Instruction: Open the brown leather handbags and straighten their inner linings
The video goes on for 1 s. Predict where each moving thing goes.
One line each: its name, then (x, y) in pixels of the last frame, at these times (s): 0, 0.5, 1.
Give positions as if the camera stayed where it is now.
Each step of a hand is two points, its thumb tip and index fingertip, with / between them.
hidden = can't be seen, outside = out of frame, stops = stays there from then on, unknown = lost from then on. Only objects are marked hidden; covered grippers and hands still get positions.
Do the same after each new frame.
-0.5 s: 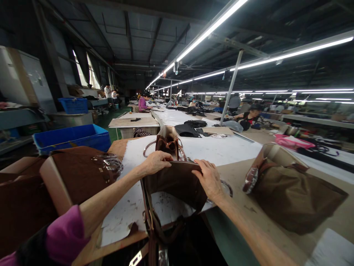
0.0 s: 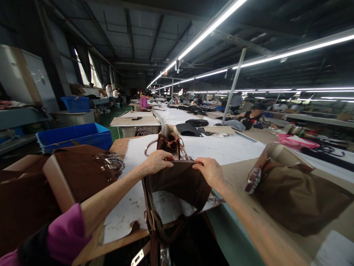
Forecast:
right hand: (194, 165)/(195, 166) (183, 163)/(182, 163) (177, 162)/(177, 165)

